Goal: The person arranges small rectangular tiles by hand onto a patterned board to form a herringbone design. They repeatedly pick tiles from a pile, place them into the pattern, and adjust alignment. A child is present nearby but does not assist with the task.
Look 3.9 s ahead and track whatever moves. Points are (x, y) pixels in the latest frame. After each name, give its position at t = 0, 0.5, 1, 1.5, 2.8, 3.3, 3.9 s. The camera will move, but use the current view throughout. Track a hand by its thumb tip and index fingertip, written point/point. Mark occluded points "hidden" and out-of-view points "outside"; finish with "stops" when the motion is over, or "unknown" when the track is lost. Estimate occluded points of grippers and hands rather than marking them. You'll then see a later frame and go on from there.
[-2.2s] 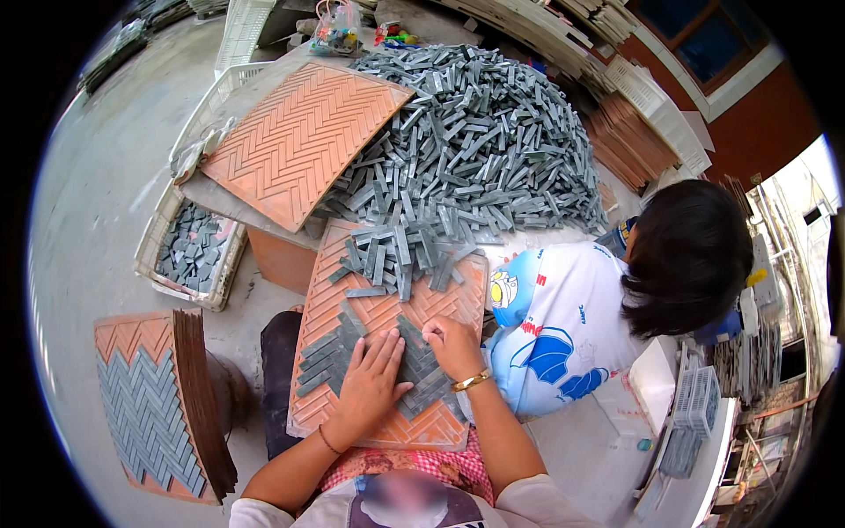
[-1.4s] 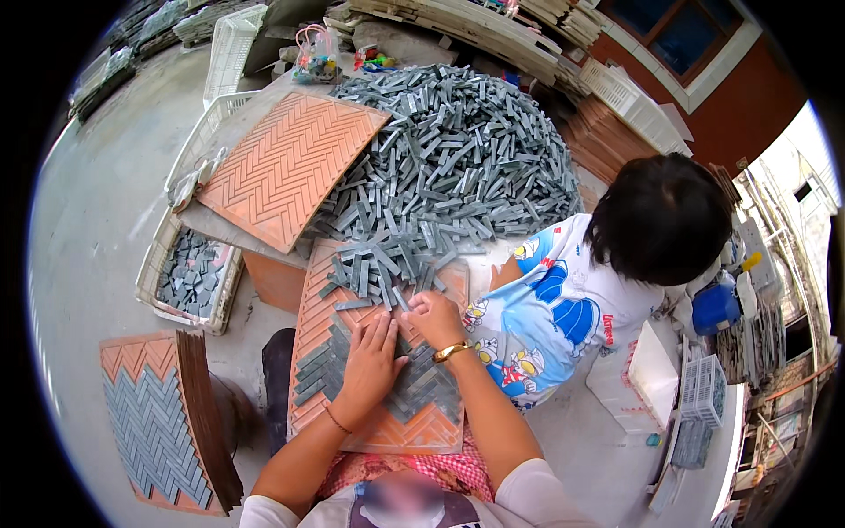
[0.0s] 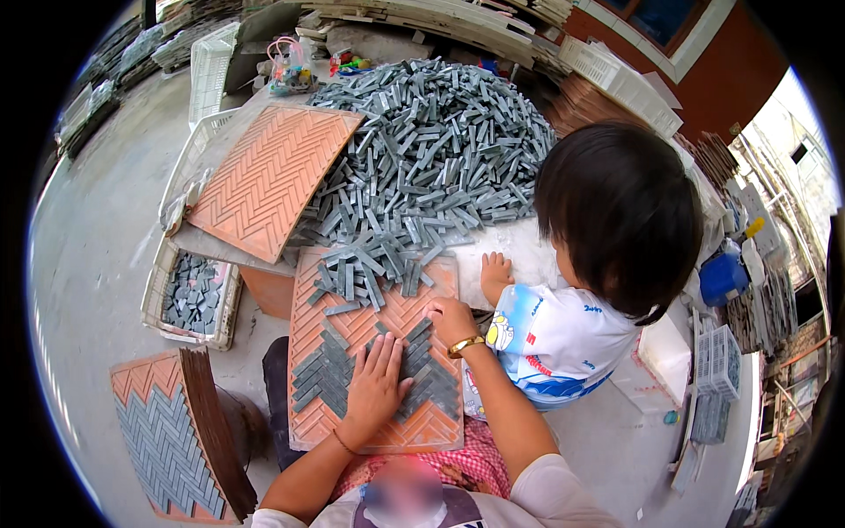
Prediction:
gray rectangular tile: hidden (424, 281) (429, 290) (443, 360) (447, 357) hidden hidden
left hand: (411, 381)/(399, 340) (414, 383)/(401, 343) (417, 382)/(403, 342) (416, 382)/(403, 342) (440, 402)/(439, 360) (442, 400)/(439, 358) (447, 398)/(445, 357)
right hand: (429, 311)/(428, 312) (416, 304)/(428, 294) (435, 306)/(442, 296) (450, 373)/(452, 359) (452, 353)/(453, 350) (442, 333)/(443, 328) (438, 317)/(443, 301)

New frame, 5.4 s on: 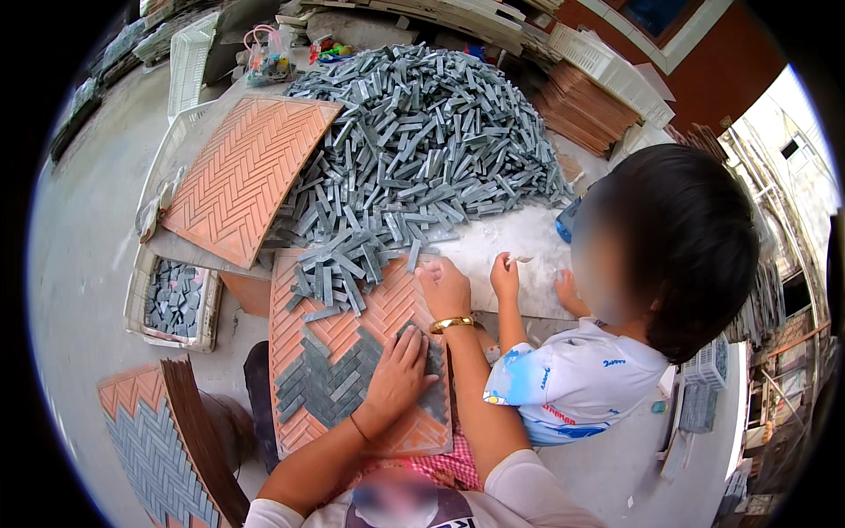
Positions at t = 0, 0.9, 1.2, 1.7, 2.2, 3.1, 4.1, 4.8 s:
gray rectangular tile: (413, 256) (452, 338) (441, 340) (433, 327) hidden hidden hidden hidden
gray rectangular tile: hidden hidden hidden hidden (375, 260) (423, 315) hidden hidden
left hand: (434, 378)/(424, 339) (432, 377)/(429, 339) (429, 379)/(426, 339) (431, 374)/(422, 329) (434, 368)/(428, 332) (367, 343)/(363, 313) (364, 271)/(356, 268) (402, 295)/(411, 307)
right hand: (420, 275)/(430, 272) (446, 335)/(444, 329) (433, 339)/(439, 334) (432, 325)/(438, 325) (379, 274)/(389, 264) (430, 323)/(433, 310) (436, 308)/(437, 303) (410, 287)/(409, 284)

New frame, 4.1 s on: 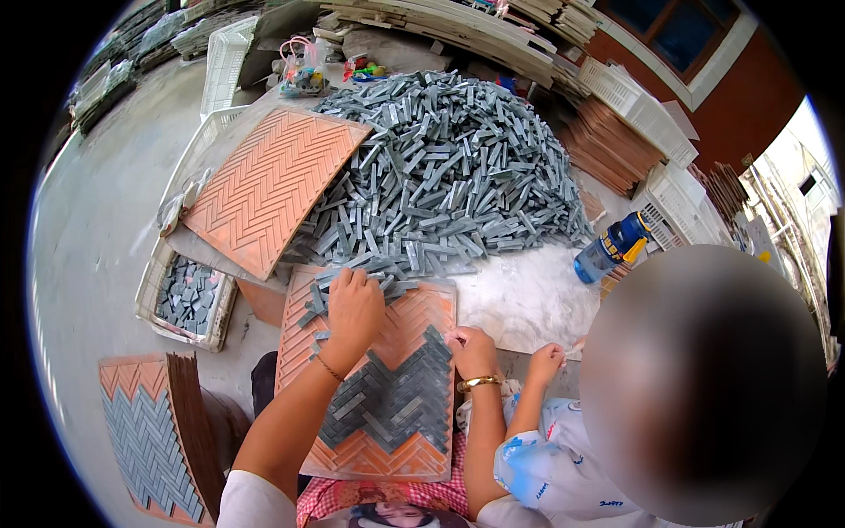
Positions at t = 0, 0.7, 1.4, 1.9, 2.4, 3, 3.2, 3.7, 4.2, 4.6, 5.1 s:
gray rectangular tile: hidden (424, 313) (438, 316) (439, 318) (415, 340) (398, 350) (390, 349) (395, 351) hidden hidden hidden
gray rectangular tile: hidden hidden hidden hidden hidden hidden hidden hidden hidden (373, 326) (401, 332)
left hand: (380, 296)/(373, 291) (415, 324)/(424, 336) (367, 375)/(370, 366) (359, 382)/(362, 376) (355, 387)/(358, 381) (377, 391)/(377, 375) (379, 386)/(379, 368) (371, 344)/(376, 334) (357, 371)/(356, 358) (393, 404)/(391, 382) (408, 407)/(399, 362)
right hand: (449, 338)/(450, 334) (425, 316)/(424, 313) (443, 320)/(448, 313) (443, 324)/(449, 319) (419, 338)/(419, 321) (400, 341)/(396, 325) (391, 345)/(392, 331) (399, 347)/(395, 338) (389, 359)/(390, 341) (363, 341)/(377, 329) (408, 343)/(411, 336)

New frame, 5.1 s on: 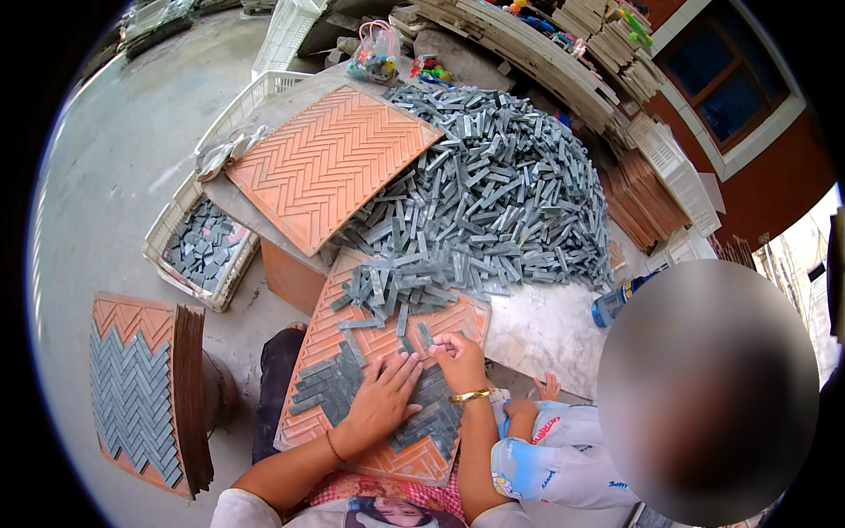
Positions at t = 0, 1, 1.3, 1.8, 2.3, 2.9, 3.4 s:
gray rectangular tile: (403, 319) (403, 319) (403, 319) (416, 319) (434, 321) (440, 336) (440, 336)
left hand: (418, 409)/(420, 364) (418, 407)/(421, 364) (422, 406)/(420, 363) (424, 409)/(424, 366) (417, 405)/(420, 366) (401, 356)/(417, 342) (400, 357)/(407, 346)
right hand: (430, 348)/(433, 341) (426, 347)/(428, 345) (419, 344)/(425, 341) (418, 328)/(425, 320) (434, 332)/(441, 324) (420, 357)/(424, 341) (421, 359)/(427, 350)

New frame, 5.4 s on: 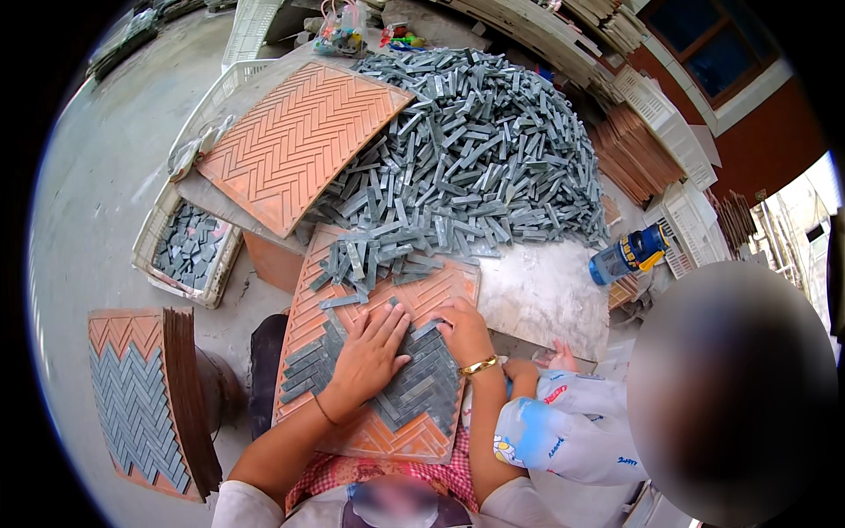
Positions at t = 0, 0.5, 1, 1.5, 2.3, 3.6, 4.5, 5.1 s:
left hand: (408, 360)/(406, 316) (414, 375)/(414, 332) (412, 376)/(418, 342) (410, 375)/(419, 347) (411, 375)/(417, 343) (411, 370)/(414, 340) (413, 347)/(411, 311) (415, 353)/(418, 322)
right hand: (440, 328)/(437, 315) (440, 327)/(436, 317) (438, 327)/(438, 320) (435, 329)/(438, 321) (431, 324)/(429, 314) (411, 311)/(419, 302) (445, 308)/(442, 298) (440, 304)/(444, 300)

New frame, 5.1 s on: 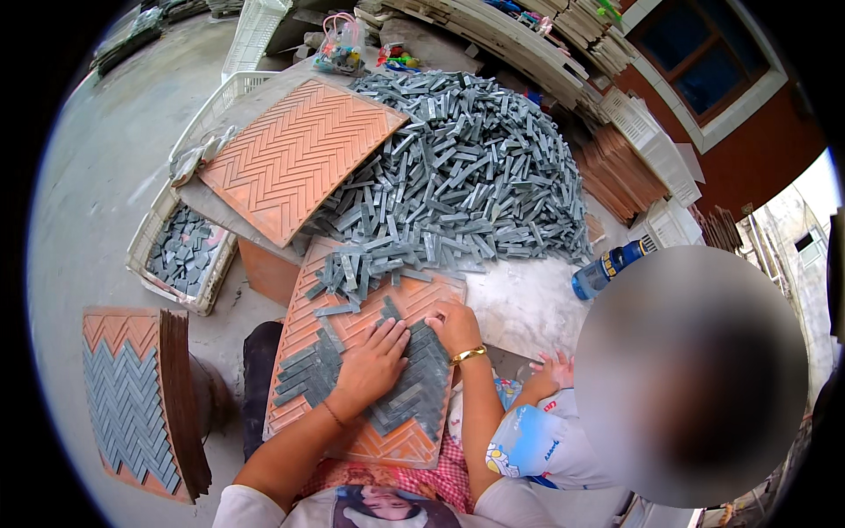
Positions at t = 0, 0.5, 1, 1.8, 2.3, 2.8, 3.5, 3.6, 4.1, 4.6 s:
gray rectangular tile: hidden (404, 269) (420, 308) (421, 312) hidden hidden hidden hidden hidden hidden
gray rectangular tile: hidden hidden hidden hidden hidden hidden hidden hidden (382, 303) (375, 343)
right hand: (429, 316)/(433, 313) (400, 281)/(412, 268) (437, 311)/(430, 301) (438, 293)/(438, 288) (422, 300)/(431, 300) (413, 312)/(433, 304) (432, 315)/(432, 317) (403, 307)/(408, 307) (378, 316)/(389, 304) (379, 354)/(383, 342)

